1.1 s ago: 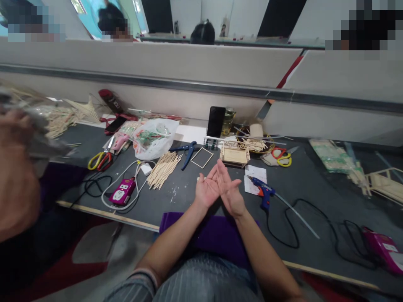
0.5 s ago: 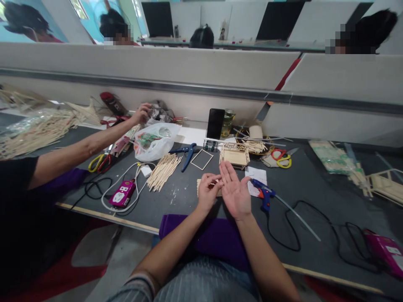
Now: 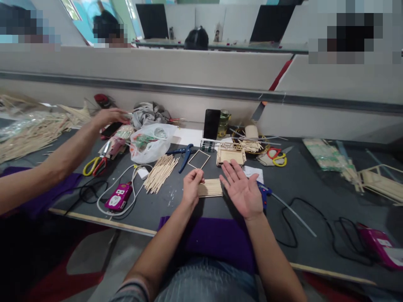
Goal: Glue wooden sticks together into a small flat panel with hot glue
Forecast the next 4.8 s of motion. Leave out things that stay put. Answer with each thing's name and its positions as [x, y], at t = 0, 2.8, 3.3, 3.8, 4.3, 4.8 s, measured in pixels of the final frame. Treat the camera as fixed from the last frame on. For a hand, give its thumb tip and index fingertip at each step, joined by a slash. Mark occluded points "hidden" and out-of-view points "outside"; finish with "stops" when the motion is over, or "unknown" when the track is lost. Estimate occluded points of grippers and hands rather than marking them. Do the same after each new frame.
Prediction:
purple cloth: [208, 239] [208, 239] [208, 239] [208, 239] [210, 236] [204, 228]
right hand: [256, 170]/[232, 159] [165, 272]/[148, 282] [249, 223]/[235, 223] [262, 228]/[248, 225] [235, 224]/[230, 222] [221, 197]/[219, 183]

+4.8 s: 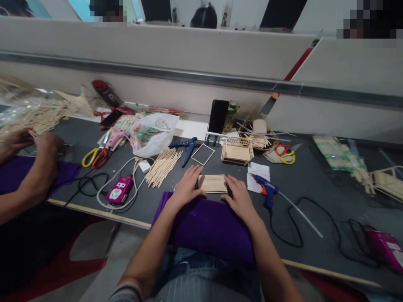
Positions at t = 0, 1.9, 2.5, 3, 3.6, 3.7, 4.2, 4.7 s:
flat panel of wooden sticks: [212, 184] [221, 177] [227, 174] [221, 175] [215, 181] stops
long wooden stick: [197, 150] [197, 150] [197, 150] [197, 150] [197, 150] [197, 150] [200, 148] [213, 160]
short wooden stick: [197, 161] [197, 161] [197, 161] [197, 161] [197, 161] [197, 161] [200, 168] [203, 177]
long wooden stick: [209, 158] [209, 158] [209, 158] [209, 158] [209, 158] [209, 158] [209, 157] [221, 175]
short wooden stick: [209, 148] [209, 148] [209, 148] [209, 148] [209, 148] [209, 148] [211, 148] [229, 165]
left hand: [201, 191]/[203, 170] [220, 187]/[224, 164] [212, 164]/[213, 164] [212, 171]/[210, 171] [202, 170]/[200, 174] [201, 167]/[201, 171] [202, 160]/[202, 162] [209, 162]/[206, 164]
right hand: [224, 193]/[223, 179] [221, 212]/[218, 217] [236, 178]/[236, 177] [233, 178]/[232, 176] [231, 183]/[230, 179] [231, 182]/[228, 182] [226, 175]/[222, 176] [238, 170]/[236, 167]

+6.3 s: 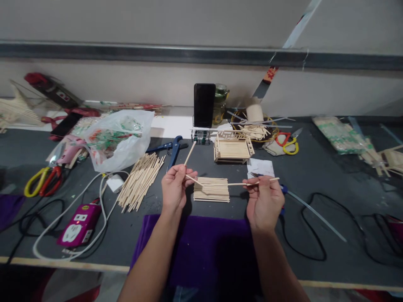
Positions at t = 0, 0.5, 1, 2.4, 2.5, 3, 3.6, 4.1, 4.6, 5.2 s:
long wooden stick: [190, 154] [169, 152] [180, 151] [182, 166] [182, 166] stops
short wooden stick: [195, 180] [186, 177] [187, 183] [179, 189] [179, 189] [174, 185] stops
long wooden stick: [241, 184] [219, 190] [215, 185] [211, 169] [200, 161] [192, 166] stops
short wooden stick: [269, 180] [248, 179] [234, 188] [220, 182] [209, 171] [213, 180] [226, 190] [229, 188] stops
left hand: [187, 165]/[185, 168] [179, 164]/[178, 167] [184, 163]/[182, 168] [175, 170]/[175, 170] [176, 168]/[178, 169] [209, 181]/[208, 191] [225, 194]/[221, 201] [223, 194]/[224, 195] [217, 202]/[216, 183] [220, 202]/[218, 182]
right hand: [263, 175]/[259, 180] [244, 179]/[240, 178] [226, 188]/[225, 183] [213, 179]/[214, 183] [202, 170]/[204, 173] [218, 167]/[216, 168] [232, 182]/[232, 180] [229, 183]/[229, 180] stops

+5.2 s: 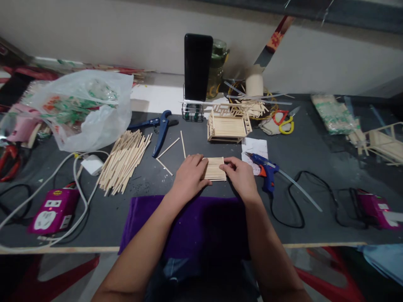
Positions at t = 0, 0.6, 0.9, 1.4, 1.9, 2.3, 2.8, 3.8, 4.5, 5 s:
flat panel of wooden sticks: [208, 169] [208, 169] [208, 169] [208, 167] [214, 165] [214, 177] [214, 176] [206, 169] [199, 168] [198, 168]
short wooden stick: [225, 169] [225, 171] [226, 171] [232, 172] [246, 174] [243, 173] [238, 172] [228, 171] [225, 188] [235, 194]
left hand: [211, 182]/[210, 163] [194, 179]/[195, 154] [190, 181]/[197, 158] [191, 178]/[199, 161] [197, 173]/[203, 171] [193, 170]/[200, 165] [206, 178]/[205, 173] [187, 158]/[194, 151] [192, 159]/[189, 148] [191, 159]/[189, 152]
right hand: [222, 164]/[220, 162] [222, 165]/[221, 163] [222, 165]/[222, 163] [232, 164]/[231, 165] [239, 156]/[236, 161] [232, 157]/[229, 158] [225, 160]/[220, 163] [231, 165]/[227, 165] [229, 174]/[226, 177] [209, 184]/[207, 187]

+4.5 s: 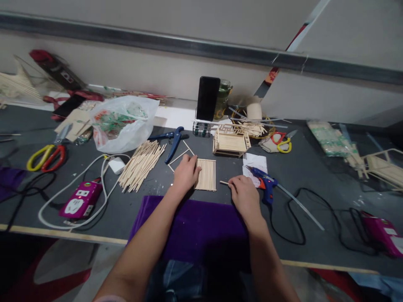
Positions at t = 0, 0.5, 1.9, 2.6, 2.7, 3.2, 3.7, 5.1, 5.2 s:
flat panel of wooden sticks: [205, 174] [204, 175] [193, 158] [162, 147] [165, 148] [154, 145] [138, 144] [191, 160] [192, 162]
long wooden stick: [178, 156] [178, 156] [178, 156] [178, 156] [178, 156] [178, 156] [178, 156] [213, 179] [211, 180]
short wooden stick: [171, 169] [171, 169] [171, 169] [171, 169] [171, 169] [171, 169] [171, 169] [209, 162] [209, 164]
left hand: [199, 167]/[198, 157] [198, 167]/[197, 161] [178, 151]/[190, 141] [150, 148]/[157, 134] [154, 148]/[160, 134] [141, 148]/[146, 134] [126, 151]/[130, 136] [181, 154]/[195, 149] [185, 155]/[198, 153]
right hand: [232, 183]/[228, 186] [213, 190]/[211, 193] [211, 185]/[221, 157] [214, 155]/[212, 158] [189, 167]/[194, 147] [229, 157]/[224, 162] [238, 170]/[234, 172] [216, 162]/[214, 170] [215, 163]/[213, 171]

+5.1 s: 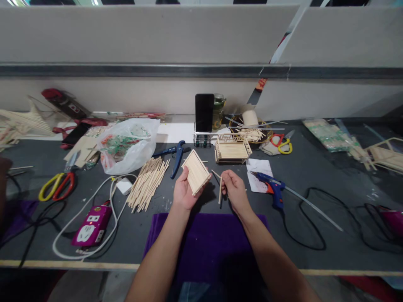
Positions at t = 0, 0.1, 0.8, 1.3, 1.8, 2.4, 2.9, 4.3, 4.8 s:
flat panel of wooden sticks: [196, 172] [198, 174] [198, 173] [201, 174] [203, 175] [203, 177] [195, 173] [173, 171] [180, 172]
long wooden stick: [220, 190] [219, 190] hidden hidden [213, 181] [214, 181] [203, 182] [185, 178] [191, 183]
short wooden stick: [215, 174] [215, 175] [210, 192] stops
left hand: [187, 168]/[199, 161] [190, 168]/[202, 164] [190, 167]/[200, 164] [193, 169]/[207, 164] [196, 169]/[207, 170] [198, 170]/[209, 173] [194, 168]/[201, 171] [169, 167]/[175, 170] [175, 169]/[181, 175]
right hand: [221, 172]/[220, 180] [221, 173]/[219, 182] [233, 163]/[233, 177] [216, 169]/[215, 163] [218, 170]/[215, 171] [217, 172]/[214, 173] [227, 168]/[229, 171] [201, 189]/[204, 196] [200, 195]/[201, 199]

